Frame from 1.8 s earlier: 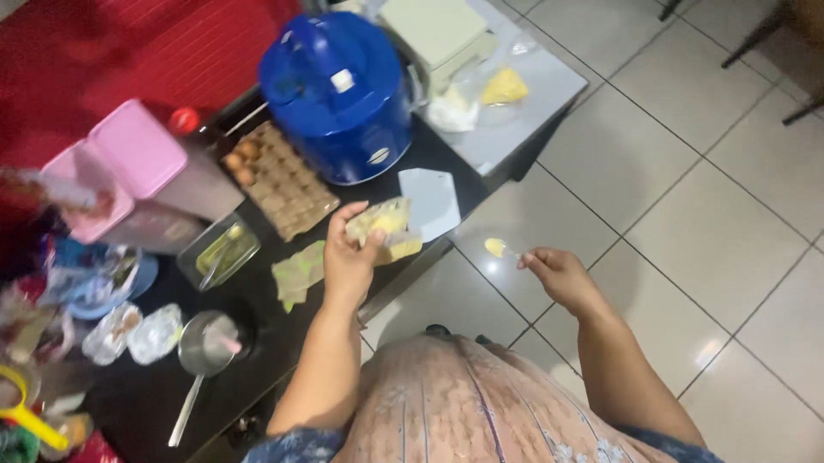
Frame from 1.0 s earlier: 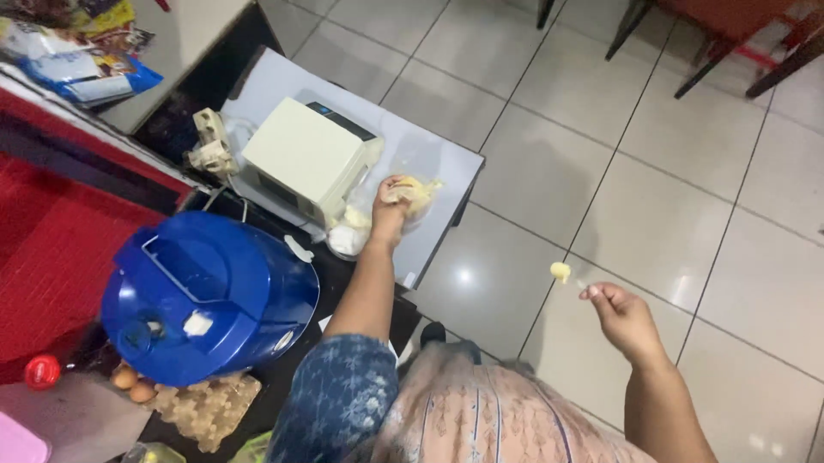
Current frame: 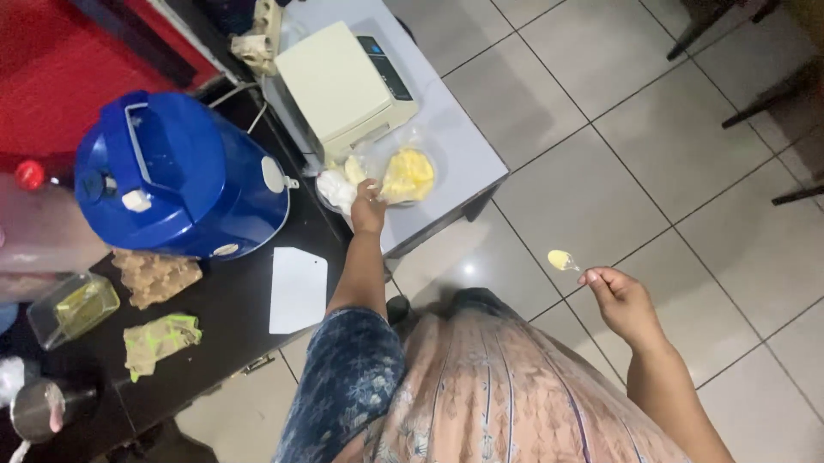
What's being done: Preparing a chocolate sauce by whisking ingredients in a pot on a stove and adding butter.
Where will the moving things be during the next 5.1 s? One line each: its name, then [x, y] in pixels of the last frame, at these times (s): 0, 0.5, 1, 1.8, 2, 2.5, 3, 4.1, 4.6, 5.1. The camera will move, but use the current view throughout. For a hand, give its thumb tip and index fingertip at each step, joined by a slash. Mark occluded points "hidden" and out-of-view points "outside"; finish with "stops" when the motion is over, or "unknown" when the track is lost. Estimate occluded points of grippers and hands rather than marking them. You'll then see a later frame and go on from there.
small metal spoon: [572, 266] [568, 281] [405, 314] outside outside outside hidden hidden hidden hidden
left hand: [386, 201]/[373, 181] [396, 210]/[409, 192] [323, 356]/[327, 331] outside outside unknown
right hand: [590, 274]/[582, 281] [584, 293]/[575, 298] [424, 326]/[417, 330] outside outside outside unknown

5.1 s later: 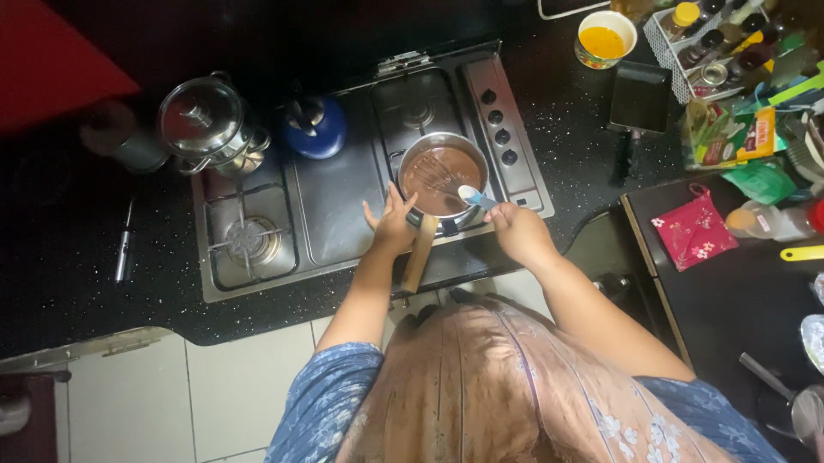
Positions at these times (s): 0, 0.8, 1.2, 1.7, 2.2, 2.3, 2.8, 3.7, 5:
small metal spoon: [476, 199] [485, 194] [422, 236] [379, 260] [379, 259] [379, 257] [381, 249] [383, 241] [730, 313]
whisk with blue and gray handle: [463, 192] [463, 192] [463, 192] [488, 195] [472, 178] [488, 183] [487, 187] [485, 203] hidden
left hand: [416, 229]/[407, 188] [417, 227]/[406, 191] [432, 231]/[441, 217] [380, 250]/[388, 230] [384, 252]/[392, 229] [384, 251]/[393, 229] [387, 245]/[402, 225] [384, 232]/[409, 214] [758, 312]/[772, 326]
right hand: [495, 213]/[491, 221] [494, 221]/[487, 221] [450, 266]/[446, 260] [501, 203]/[510, 188] [476, 181]/[480, 177] [482, 181]/[485, 176] [477, 186]/[485, 185] [499, 206]/[501, 199] outside

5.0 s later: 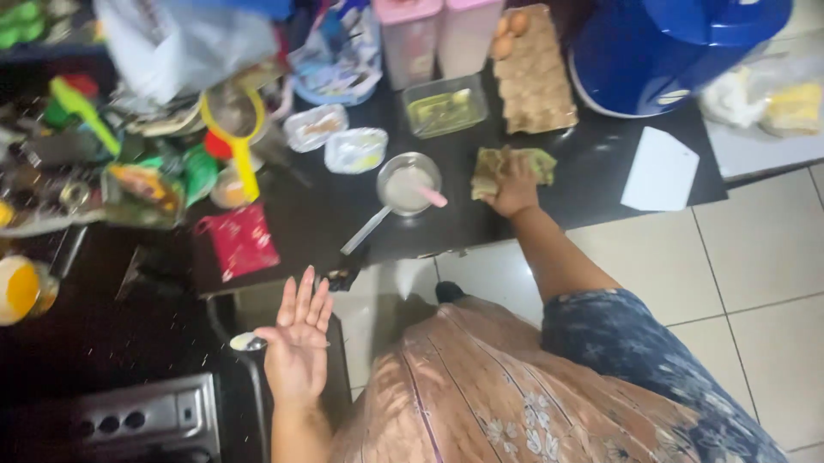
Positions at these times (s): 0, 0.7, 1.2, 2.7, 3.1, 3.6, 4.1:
small metal spoon: [263, 342] [387, 172] [395, 160] [465, 127] [470, 136] [476, 143] [517, 164]
green and beige cleaning cloth: [512, 171] [637, 148] [672, 109] [615, 154] [657, 118] [544, 148] [643, 238]
left hand: [256, 331]/[292, 278] [387, 156]/[407, 135] [396, 143]/[418, 127] [471, 113]/[497, 102] [474, 120]/[501, 109] [481, 126]/[510, 116] [524, 154]/[559, 146]
right hand: [486, 191]/[493, 162] [630, 152]/[639, 139] [664, 101]/[689, 82] [596, 159]/[608, 133] [636, 108]/[651, 86] [534, 148]/[533, 131] [671, 225]/[647, 220]

